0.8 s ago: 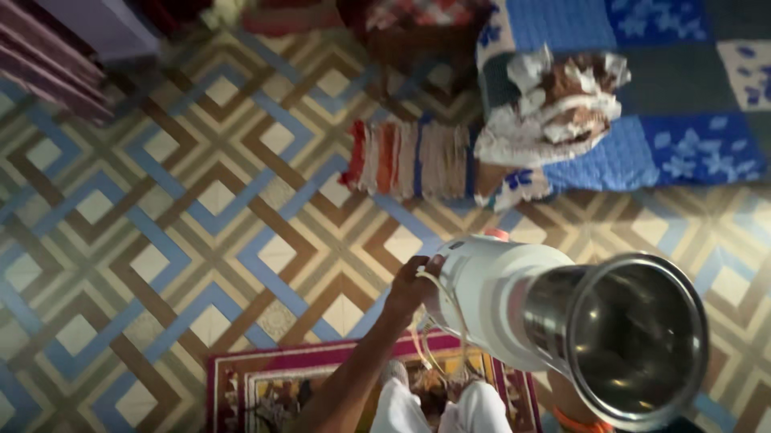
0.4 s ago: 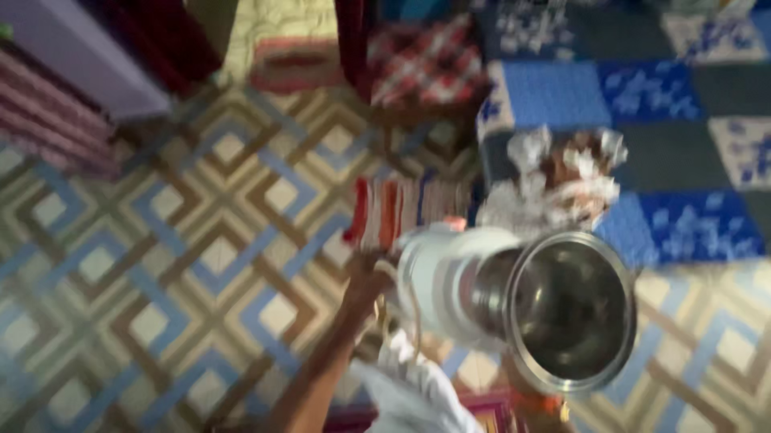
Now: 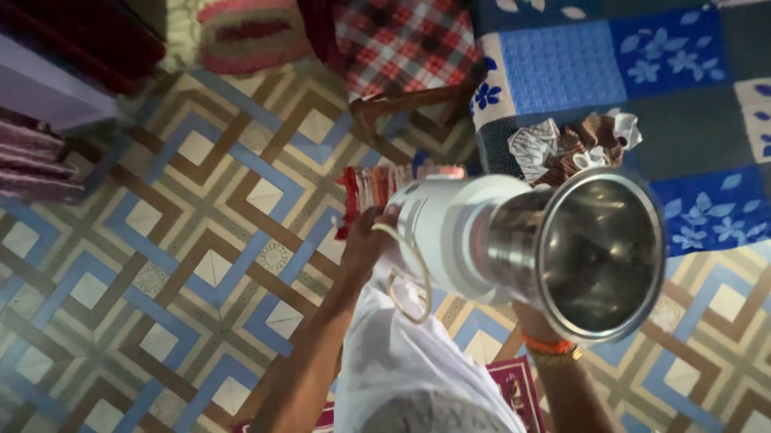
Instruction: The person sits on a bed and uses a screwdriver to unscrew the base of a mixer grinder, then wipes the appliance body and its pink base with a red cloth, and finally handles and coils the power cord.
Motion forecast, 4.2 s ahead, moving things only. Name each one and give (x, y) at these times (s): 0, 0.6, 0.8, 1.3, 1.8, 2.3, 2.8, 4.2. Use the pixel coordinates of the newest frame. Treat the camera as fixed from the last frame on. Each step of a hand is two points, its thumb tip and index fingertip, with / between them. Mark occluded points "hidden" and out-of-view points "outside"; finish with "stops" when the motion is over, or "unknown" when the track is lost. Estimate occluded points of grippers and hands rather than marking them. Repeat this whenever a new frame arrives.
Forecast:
white mixer grinder with steel jar: (512, 244) (573, 59) (589, 19) outside outside stops
brown and white crumpled cloth: (573, 147) (573, 147) (573, 147) (573, 147) (573, 147) (565, 195) (728, 203) (743, 84)
cream power cord: (410, 274) (488, 101) (513, 74) (541, 15) (505, 43) (479, 72) (485, 62) (540, 50)
left hand: (393, 209)/(399, 211) (488, 49)/(492, 49) (512, 29)/(515, 37) outside (516, 18)/(513, 30) (471, 82)/(466, 91) (482, 67)/(479, 77) (534, 47)/(536, 54)
right hand: (533, 257)/(534, 238) (593, 81)/(600, 81) (613, 12)/(619, 15) outside (561, 87)/(591, 69) (552, 161)/(565, 148) (757, 145)/outside (688, 95)/(681, 104)

